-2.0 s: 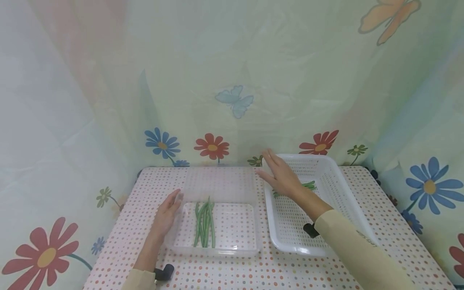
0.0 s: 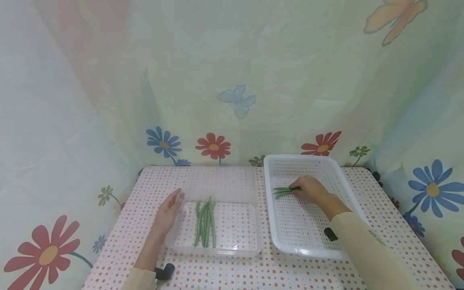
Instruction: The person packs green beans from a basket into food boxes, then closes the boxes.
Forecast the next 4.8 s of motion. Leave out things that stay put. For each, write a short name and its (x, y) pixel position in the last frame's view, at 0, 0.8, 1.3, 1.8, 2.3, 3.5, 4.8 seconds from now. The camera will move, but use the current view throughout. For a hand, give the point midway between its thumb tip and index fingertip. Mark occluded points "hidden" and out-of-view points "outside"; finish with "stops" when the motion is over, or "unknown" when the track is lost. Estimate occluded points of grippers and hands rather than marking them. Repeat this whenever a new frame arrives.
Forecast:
green bean: (294, 189) (293, 175) (285, 166) (252, 162) (222, 170) (208, 203) (218, 223)
right hand: (301, 191) (299, 178) (289, 167) (259, 164) (229, 171) (215, 204) (223, 218)

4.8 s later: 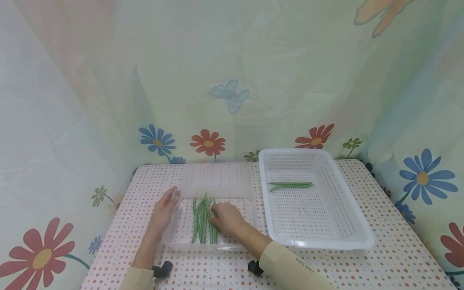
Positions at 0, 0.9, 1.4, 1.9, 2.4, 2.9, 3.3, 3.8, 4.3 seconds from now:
right hand: (220, 215) (217, 209) (217, 198) (244, 167) (264, 159) (280, 161) (286, 164) (290, 169) (291, 173)

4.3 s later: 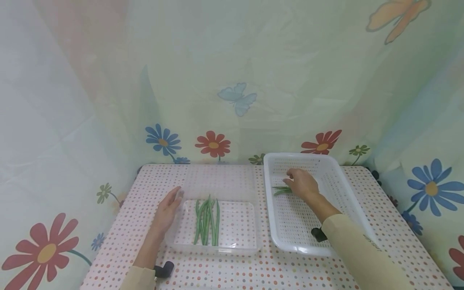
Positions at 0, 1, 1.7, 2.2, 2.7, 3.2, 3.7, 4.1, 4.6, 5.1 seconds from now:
green bean: (294, 188) (293, 189) (292, 180) (285, 175) (281, 173) (271, 175) (255, 180) (243, 188) (233, 192) (223, 198)
right hand: (296, 177) (299, 190) (298, 179) (291, 172) (286, 169) (276, 168) (259, 173) (247, 179) (238, 184) (229, 193)

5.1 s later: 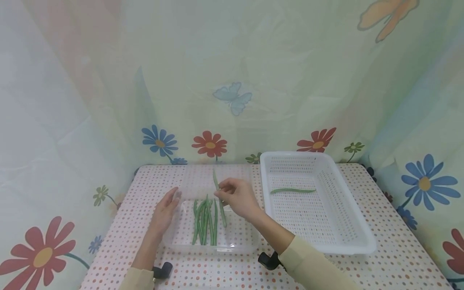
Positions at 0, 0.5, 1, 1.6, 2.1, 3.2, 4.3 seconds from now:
green bean: (220, 197) (215, 209) (217, 216) (220, 223) stops
right hand: (226, 192) (222, 203) (225, 207) (227, 218) (225, 220) (223, 195) (258, 172)

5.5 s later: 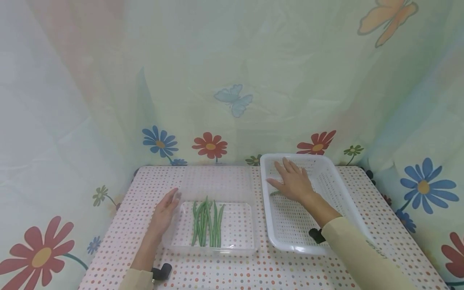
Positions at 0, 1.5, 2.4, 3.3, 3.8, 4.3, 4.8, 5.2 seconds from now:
curved green bean: (291, 191) (292, 191) (291, 194) (290, 179) (285, 171) (274, 173) (259, 173) (246, 187)
right hand: (282, 171) (298, 192) (299, 195) (297, 180) (293, 171) (280, 167) (265, 168) (249, 177)

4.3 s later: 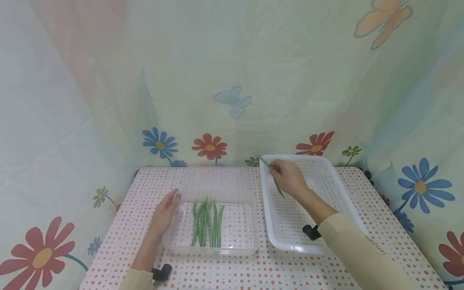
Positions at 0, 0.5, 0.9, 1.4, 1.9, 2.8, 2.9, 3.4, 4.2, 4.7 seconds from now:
curved green bean: (273, 173) (258, 174) (245, 188) (231, 191) (218, 199) (220, 215) (221, 217) (225, 226) stops
right hand: (280, 168) (264, 168) (249, 178) (236, 183) (226, 194) (226, 208) (226, 210) (229, 218) (228, 223) (219, 224)

